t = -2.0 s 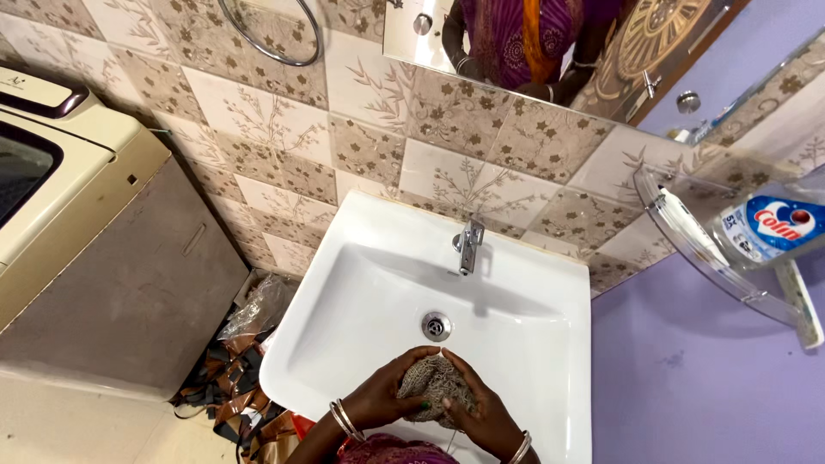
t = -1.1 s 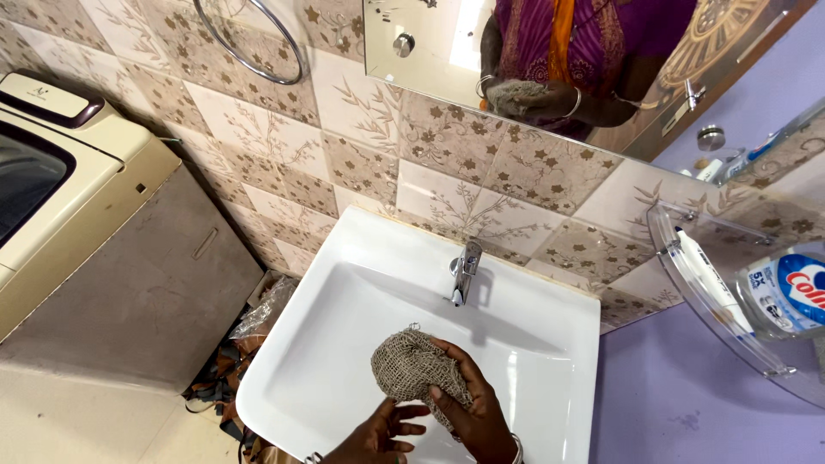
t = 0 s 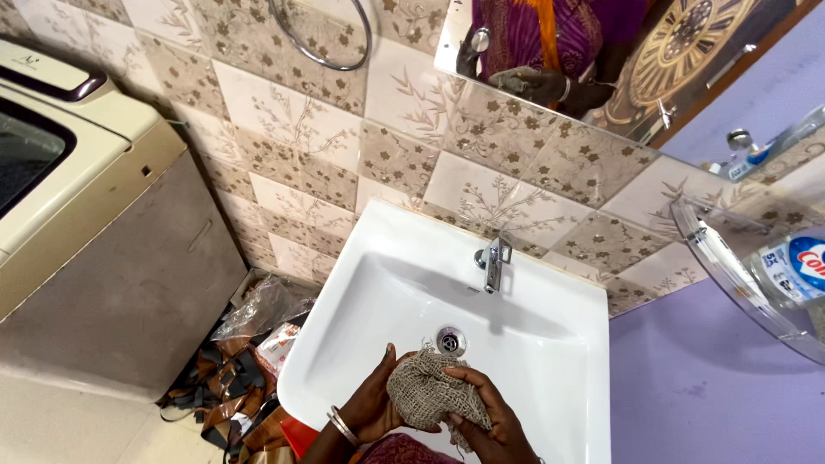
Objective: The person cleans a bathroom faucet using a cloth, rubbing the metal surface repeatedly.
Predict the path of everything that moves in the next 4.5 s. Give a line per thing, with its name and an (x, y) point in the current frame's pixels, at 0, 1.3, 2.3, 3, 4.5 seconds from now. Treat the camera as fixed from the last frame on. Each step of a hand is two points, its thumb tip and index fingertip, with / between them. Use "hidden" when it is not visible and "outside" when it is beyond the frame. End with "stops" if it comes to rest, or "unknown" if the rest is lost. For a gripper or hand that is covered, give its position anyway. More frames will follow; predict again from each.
grey-brown woven cloth: (432, 392) (489, 289) stops
left hand: (390, 350)/(434, 355) (476, 278)/(475, 263) (480, 292)/(480, 275) (483, 296)/(477, 283) (482, 293)/(473, 279)
right hand: (453, 409)/(452, 369) (492, 299)/(498, 279) (498, 300)/(508, 285) (497, 311)/(504, 297) (498, 302)/(505, 289)

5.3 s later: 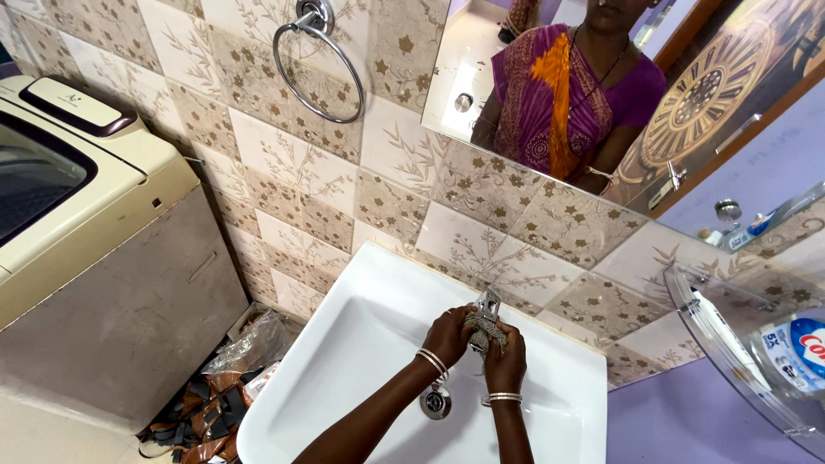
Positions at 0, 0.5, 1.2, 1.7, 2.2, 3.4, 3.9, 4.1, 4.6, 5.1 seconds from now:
grey-brown woven cloth: (485, 329) (482, 315) (477, 314) (480, 326) (478, 322) (479, 320) (478, 334) (480, 324) (479, 344) (480, 324)
left hand: (472, 323)/(472, 306) (471, 314)/(469, 299) (465, 317)/(462, 310) (468, 325)/(464, 312) (468, 321)/(461, 312) (468, 321)/(462, 311) (464, 333)/(459, 326) (466, 324)/(461, 312) (463, 341)/(464, 324) (468, 321)/(468, 308)

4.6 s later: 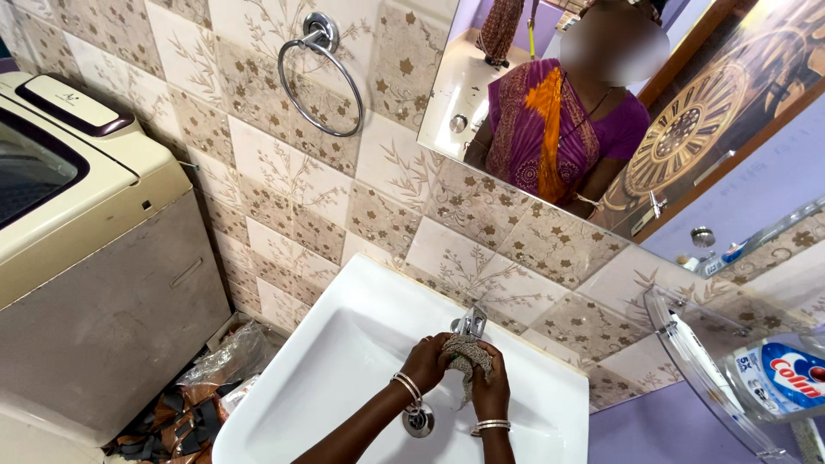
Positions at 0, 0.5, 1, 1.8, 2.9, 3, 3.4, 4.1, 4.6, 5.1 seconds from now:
grey-brown woven cloth: (467, 354) (468, 335) (480, 332) (472, 293) (477, 300) (475, 299) (477, 292) (467, 306) (472, 288) (468, 311)
left hand: (451, 351)/(453, 334) (456, 331)/(457, 318) (464, 336)/(468, 307) (468, 296)/(463, 288) (471, 306)/(474, 285) (470, 303)/(473, 286) (475, 293)/(470, 291) (461, 311)/(465, 294) (471, 286)/(469, 283) (458, 320)/(462, 302)
right hand: (475, 363)/(480, 341) (481, 343)/(486, 320) (492, 349)/(497, 322) (479, 289)/(482, 292) (486, 297)/(485, 292) (487, 296)/(483, 295) (492, 288)/(483, 297) (483, 301)/(480, 293) (487, 281)/(484, 291) (482, 312)/(478, 299)

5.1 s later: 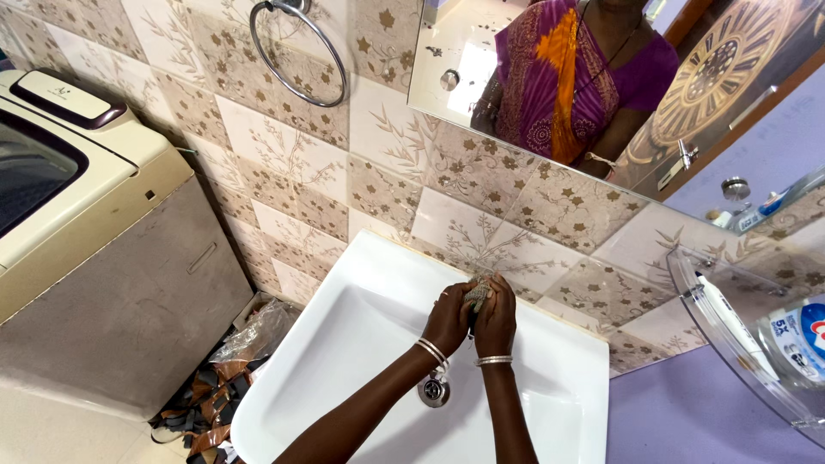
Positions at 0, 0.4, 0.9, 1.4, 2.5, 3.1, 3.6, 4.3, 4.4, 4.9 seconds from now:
grey-brown woven cloth: (478, 294) (478, 286) (480, 276) (473, 298) (471, 324) (477, 296) (473, 325) (475, 312) (473, 322) (458, 353)
left hand: (468, 303)/(471, 284) (469, 295)/(471, 276) (473, 281)/(472, 268) (464, 311)/(464, 293) (462, 329)/(468, 303) (467, 292)/(470, 273) (462, 319)/(463, 305) (467, 306)/(467, 292) (464, 320)/(464, 305) (452, 345)/(459, 329)
right hand: (492, 295)/(488, 281) (494, 277)/(488, 268) (496, 268)/(491, 261) (484, 295)/(479, 284) (489, 320)/(492, 308) (499, 295)/(501, 286) (491, 319)/(490, 314) (494, 308)/(494, 302) (493, 315)/(493, 309) (450, 360)/(471, 329)

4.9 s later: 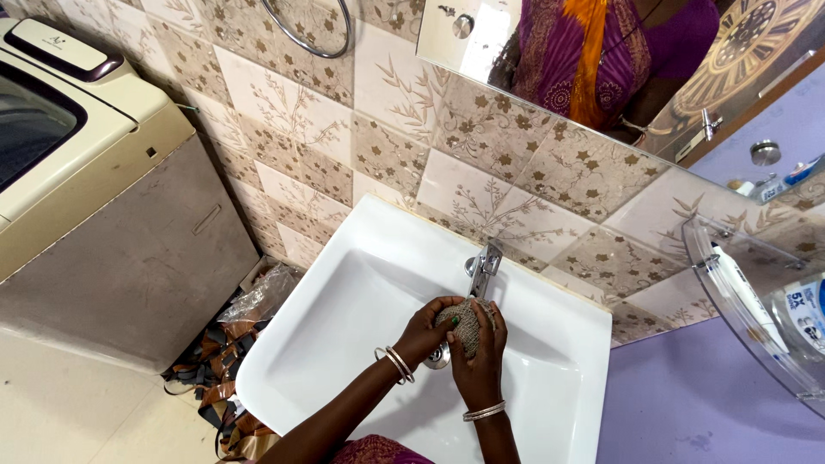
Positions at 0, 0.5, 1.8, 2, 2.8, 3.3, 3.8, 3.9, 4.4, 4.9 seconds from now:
grey-brown woven cloth: (462, 326) (479, 288) (477, 274) (473, 286) (471, 275) (472, 287) (479, 273) (476, 281) (479, 269) (473, 270)
left hand: (456, 319)/(463, 303) (431, 300)/(434, 286) (424, 312)/(430, 309) (425, 314)/(431, 312) (422, 310)/(427, 302) (422, 312)/(428, 306) stops
right hand: (453, 333)/(476, 303) (476, 300)/(499, 277) (474, 284)/(495, 275) (469, 292)/(489, 282) (467, 283)/(490, 272) (467, 294)/(489, 282) (475, 282)/(495, 271) (470, 289)/(491, 278) (474, 276)/(498, 267) (469, 278)/(490, 268)

